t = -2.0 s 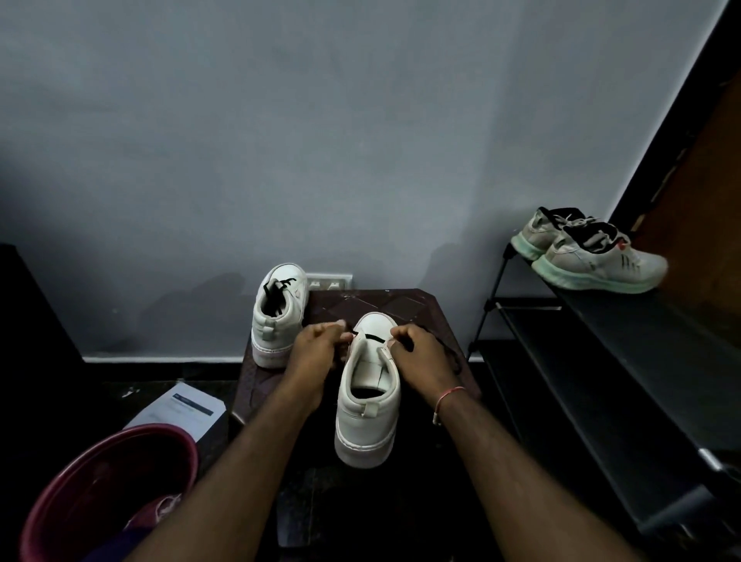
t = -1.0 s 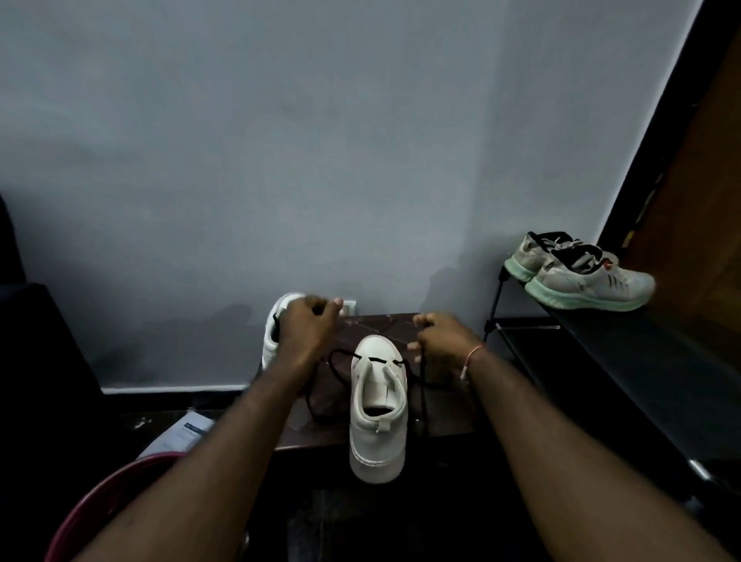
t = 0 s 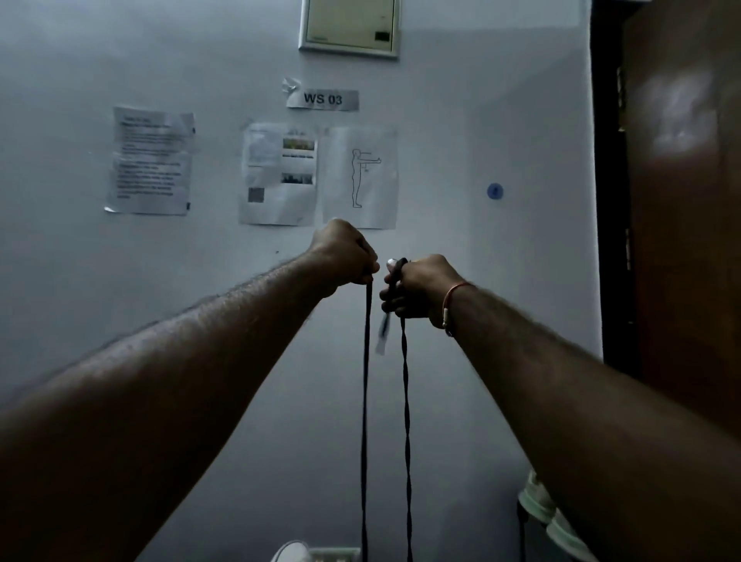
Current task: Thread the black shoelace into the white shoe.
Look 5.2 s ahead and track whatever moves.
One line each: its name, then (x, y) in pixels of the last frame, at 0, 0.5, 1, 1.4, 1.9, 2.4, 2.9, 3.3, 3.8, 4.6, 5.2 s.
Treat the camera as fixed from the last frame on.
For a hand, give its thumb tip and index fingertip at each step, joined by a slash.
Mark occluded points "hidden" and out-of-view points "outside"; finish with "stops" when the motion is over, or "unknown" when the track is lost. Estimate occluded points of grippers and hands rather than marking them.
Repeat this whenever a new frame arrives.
black shoelace: (387, 417) (376, 461) outside outside outside outside outside (387, 389) (394, 346) (417, 538) outside
left hand: (373, 269)/(371, 265) (347, 292)/(359, 288) outside outside outside outside (345, 441)/(345, 428) (377, 246)/(375, 252) (392, 209)/(385, 213) (358, 390)/(365, 389) outside
right hand: (394, 271)/(390, 278) (416, 314)/(400, 323) outside outside outside outside (405, 436)/(420, 479) (396, 255)/(398, 267) (396, 220)/(406, 238) (419, 334)/(409, 353) outside

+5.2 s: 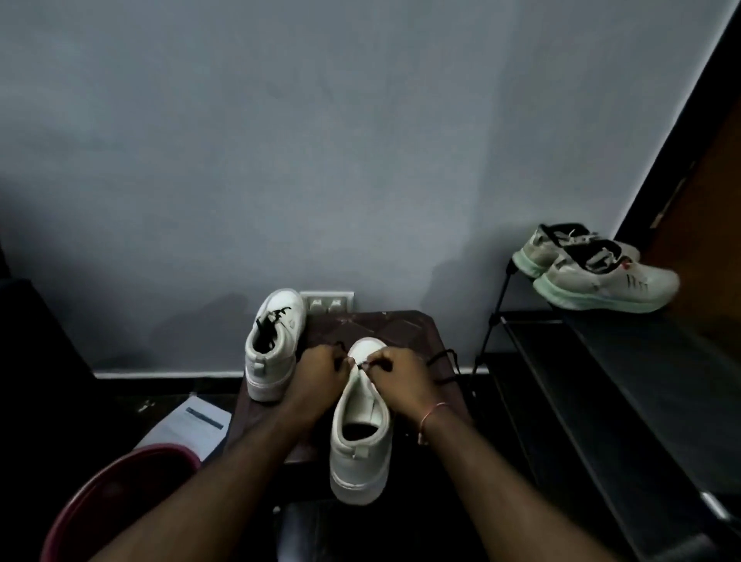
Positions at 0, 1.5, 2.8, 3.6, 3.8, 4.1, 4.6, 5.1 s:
white sneaker: (361, 424) (366, 447) (370, 440) (371, 464) (370, 462) (368, 460) (367, 445) (372, 452)
black shoelace: (364, 366) (366, 381) (336, 390) (304, 409) (301, 411) (307, 402) (358, 379) (359, 380)
left hand: (350, 359)/(342, 374) (331, 375)/(327, 371) (367, 430)/(361, 410) (364, 425)/(358, 404) (361, 427)/(350, 395) (359, 417)/(342, 389) (358, 410)/(353, 378) (358, 410)/(365, 394)
right hand: (369, 368)/(365, 365) (387, 372)/(380, 354) (365, 379)/(361, 370) (333, 370)/(325, 364) (321, 376)/(316, 369) (343, 381)/(334, 377) (375, 383)/(368, 387) (364, 389)/(356, 386)

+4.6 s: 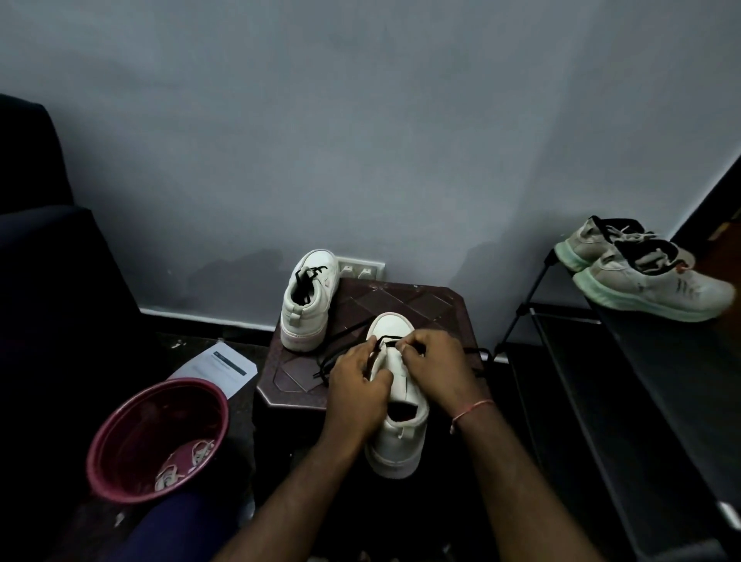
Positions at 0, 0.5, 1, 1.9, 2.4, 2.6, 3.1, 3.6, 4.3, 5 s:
black shoelace: (388, 341) (388, 342) (386, 343) (391, 348) (385, 346) (395, 340) (390, 341) (389, 341) (388, 336) (405, 339)
left hand: (387, 368)/(383, 339) (387, 368)/(394, 355) (392, 360)/(392, 344) (382, 364)/(394, 339) (389, 353)/(399, 339) (383, 359)/(396, 335) stops
right hand: (404, 347)/(396, 350) (393, 351)/(385, 347) (397, 343)/(394, 342) (403, 330)/(398, 327) (397, 335)/(398, 343) (404, 323)/(403, 335) (407, 340)/(403, 338) (405, 337)/(395, 347) (393, 329)/(395, 332) (472, 288)/(473, 296)

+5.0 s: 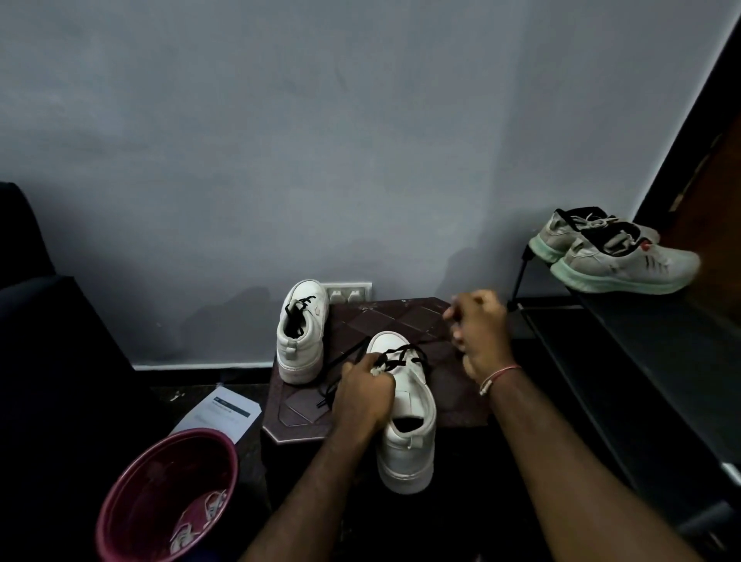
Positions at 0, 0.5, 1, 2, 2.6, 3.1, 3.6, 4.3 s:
black shoelace: (399, 356) (379, 366) (402, 358) (404, 357) (400, 356) (397, 357) (387, 361) (381, 363)
left hand: (384, 378)/(387, 355) (387, 372)/(389, 359) (385, 377)/(388, 356) (386, 375)/(388, 351) (395, 355)/(393, 359) (394, 355)/(383, 363) (385, 359)/(377, 367) (396, 391)/(390, 363)
right hand: (455, 296)/(457, 304) (385, 355)/(388, 361) (417, 301)/(426, 318) (423, 324)/(425, 333) (402, 357)/(400, 357) (392, 346)/(404, 359) (391, 360)/(394, 359) (394, 367)/(394, 372)

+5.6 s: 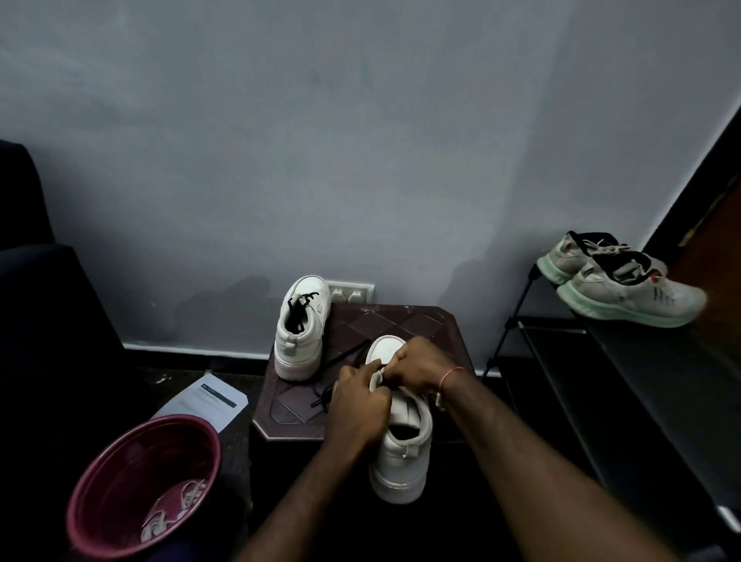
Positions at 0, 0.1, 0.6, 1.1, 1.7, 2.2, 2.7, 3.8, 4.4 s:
black shoelace: (381, 373) (379, 374) (381, 374) (386, 372) (386, 369) (401, 379) (393, 368) stops
left hand: (380, 390)/(384, 358) (380, 390)/(381, 356) (378, 388)/(387, 356) (379, 389)/(390, 382) (374, 350)/(387, 378) (396, 360)/(377, 369) (391, 363)/(377, 361) (385, 370)/(383, 372) (387, 388)/(400, 370)
right hand: (384, 376)/(390, 378) (383, 379)/(390, 384) (388, 376)/(395, 382) (391, 379)/(399, 386) (396, 368)/(396, 372) (404, 366)/(402, 373) (402, 370)/(401, 376) (402, 369)/(402, 373) (396, 368)/(397, 369)

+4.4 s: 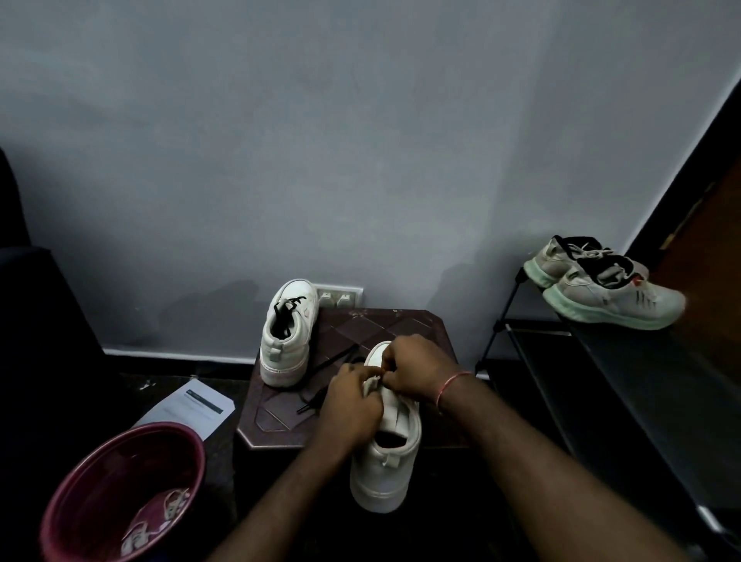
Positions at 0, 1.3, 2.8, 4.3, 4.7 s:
black shoelace: (377, 375) (411, 371) (488, 362) (393, 379) (439, 345)
left hand: (374, 393)/(388, 375) (399, 361)/(397, 361) (461, 366)/(450, 381) (483, 453)/(469, 438) (409, 381)/(396, 365)
right hand: (383, 373)/(385, 374) (421, 377)/(428, 387) (570, 343)/(557, 336) (611, 270)/(601, 265) (556, 179)/(528, 192)

